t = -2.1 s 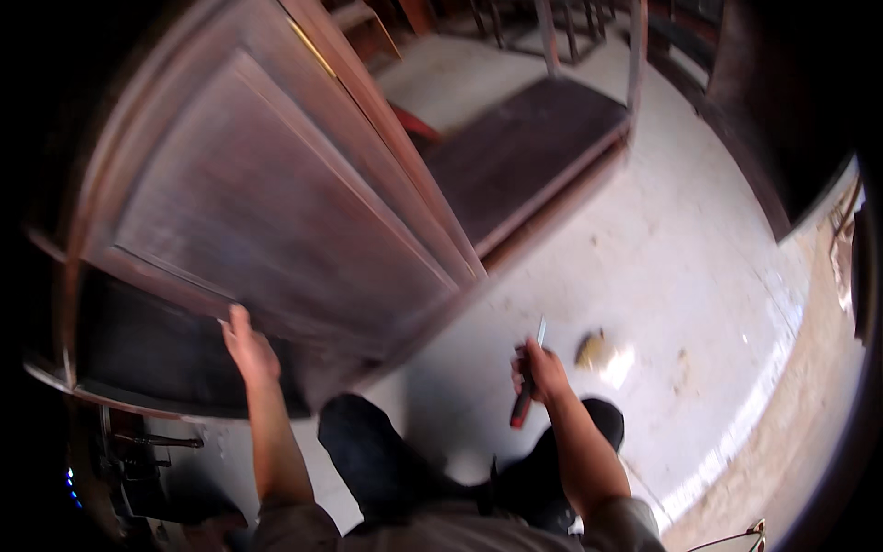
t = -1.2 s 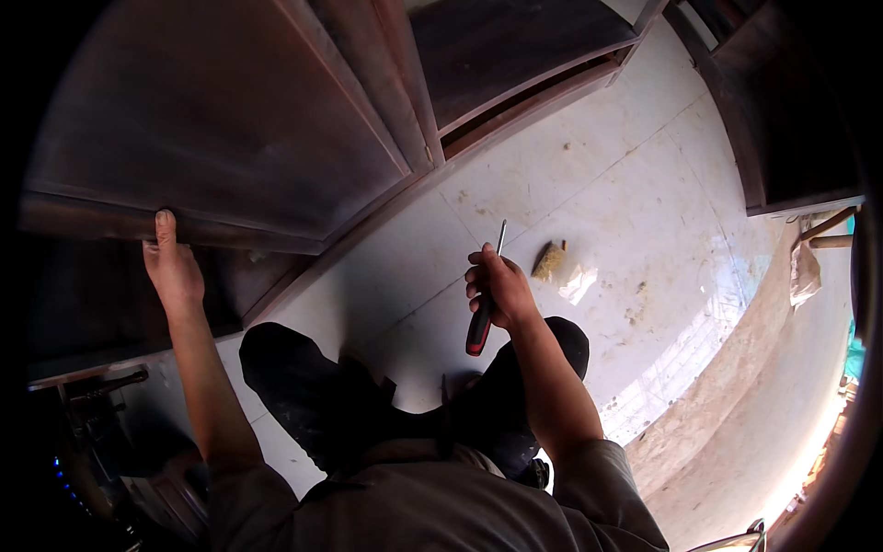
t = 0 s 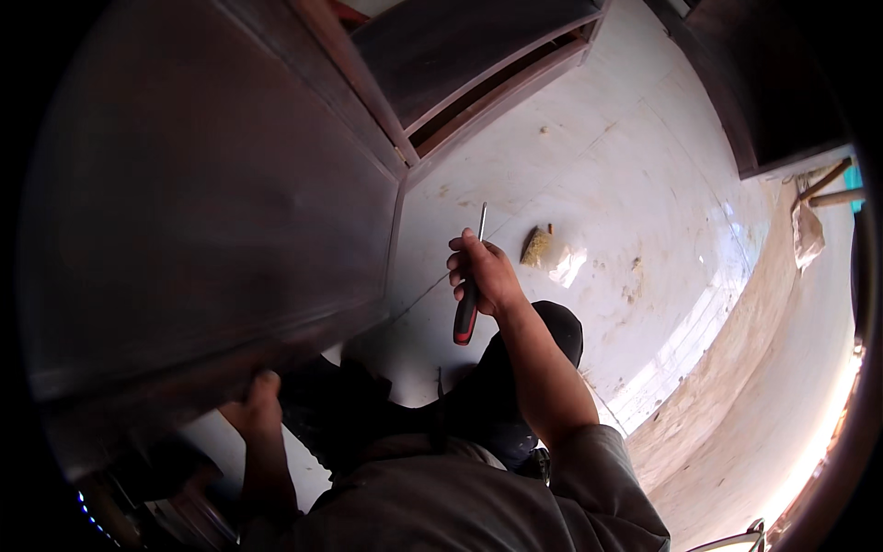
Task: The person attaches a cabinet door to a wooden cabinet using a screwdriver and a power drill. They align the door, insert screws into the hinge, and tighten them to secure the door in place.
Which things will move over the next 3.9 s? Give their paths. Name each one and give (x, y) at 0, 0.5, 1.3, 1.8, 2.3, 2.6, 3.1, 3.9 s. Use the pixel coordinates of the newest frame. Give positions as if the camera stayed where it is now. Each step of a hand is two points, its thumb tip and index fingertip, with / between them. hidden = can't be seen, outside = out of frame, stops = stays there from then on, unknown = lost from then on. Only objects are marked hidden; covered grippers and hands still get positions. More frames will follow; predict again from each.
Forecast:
dark wooden cabinet door: (221, 221) (310, 186) (488, 57) (383, 74) stops
red and black screwdriver: (472, 282) (563, 283) (591, 203) (483, 219) (389, 234) (365, 215) (375, 199) (375, 197)
cigarette: hidden hidden (402, 408) (326, 421) (310, 411) stops
left hand: (245, 374)/(214, 347) (427, 373)/(411, 295) (281, 507)/(372, 404) (221, 457)/(253, 410) (346, 270)/(345, 237) (354, 246)/(355, 239) (365, 227)/(360, 214) (364, 220)/(367, 210)
right hand: (467, 230)/(452, 249) (578, 236)/(552, 231) (624, 178)/(613, 164) (493, 174)/(481, 178) (410, 188)/(391, 193) (380, 188)/(374, 196) (390, 171)/(393, 173) (395, 170)/(395, 175)

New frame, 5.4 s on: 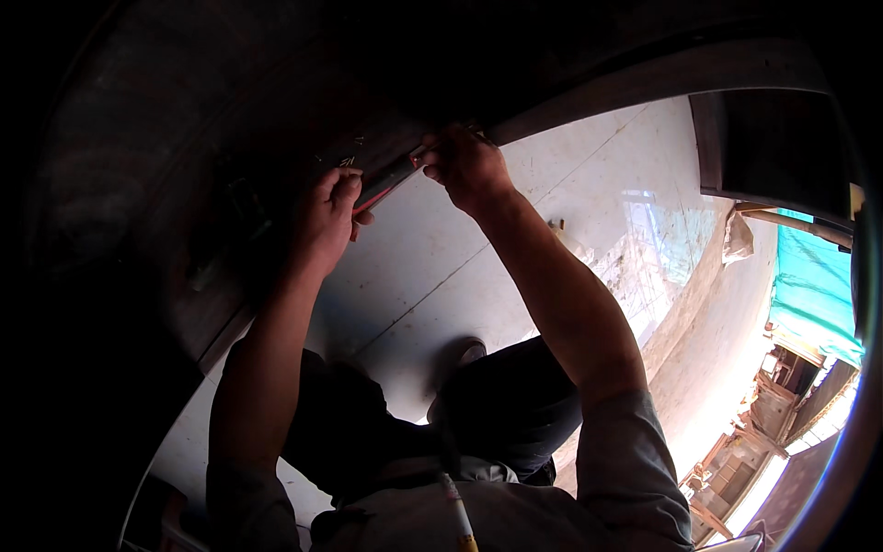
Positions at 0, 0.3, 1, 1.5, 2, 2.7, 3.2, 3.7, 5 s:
dark wooden cabinet door: (642, 66) (642, 66) (642, 66) (642, 66) (634, 67) (618, 74) (594, 93) (625, 84) (613, 86)
red and black screwdriver: (403, 168) (401, 169) (400, 173) (399, 170) (382, 175) (291, 157) (296, 158) (293, 164) (293, 164)
green cordless drill: (237, 218) (237, 218) (237, 218) (237, 218) (237, 218) (237, 218) (237, 218) (238, 212) (403, 227)
left hand: (365, 187)/(363, 178) (365, 188)/(362, 180) (363, 175)/(364, 178) (361, 168)/(365, 183) (359, 187)/(360, 196) (293, 167)/(292, 174) (314, 176)/(291, 172) (224, 261)/(209, 216) (409, 231)/(429, 211)
right hand: (452, 127)/(442, 133) (452, 128)/(437, 134) (440, 140)/(411, 158) (508, 144)/(468, 157) (526, 134)/(467, 127) (534, 127)/(477, 107) (515, 109)/(479, 108) (508, 111)/(483, 108) (512, 105)/(480, 104)

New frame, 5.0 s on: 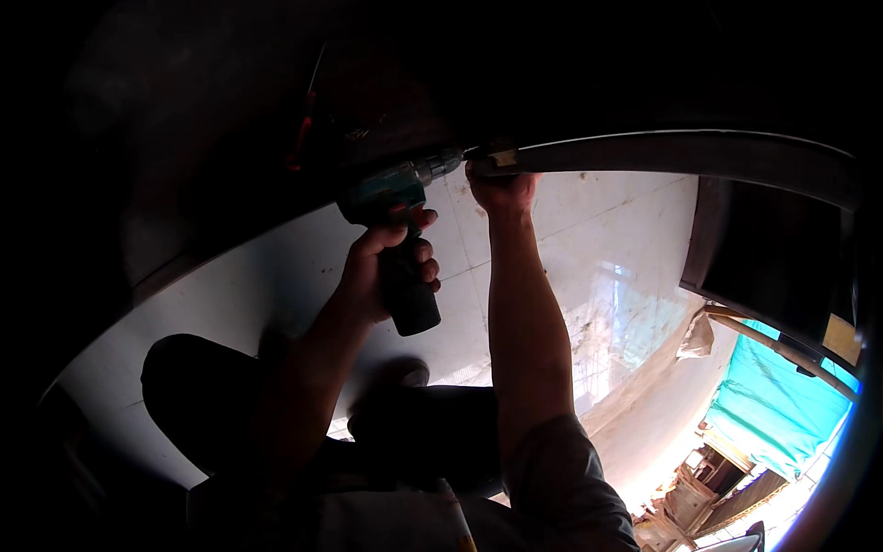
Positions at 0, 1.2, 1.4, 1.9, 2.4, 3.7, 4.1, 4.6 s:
left hand: (402, 227)/(429, 214) (421, 216)/(445, 211) (421, 215)/(445, 211) (420, 215)/(441, 210) (418, 213)/(441, 208) stops
right hand: (543, 140)/(512, 128) (542, 136)/(510, 125) (541, 136)/(509, 125) (542, 136)/(508, 123) (513, 145)/(507, 129) (482, 145)/(486, 133) (518, 138)/(499, 129) (490, 140)/(481, 131)

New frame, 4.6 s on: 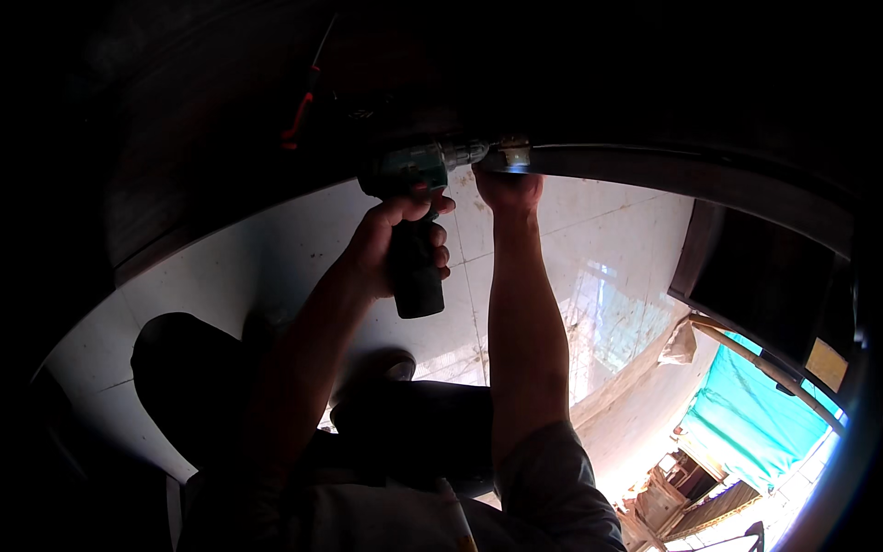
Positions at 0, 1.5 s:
left hand: (427, 202)/(445, 203) (443, 193)/(450, 204)
right hand: (501, 137)/(491, 126) (527, 136)/(511, 121)

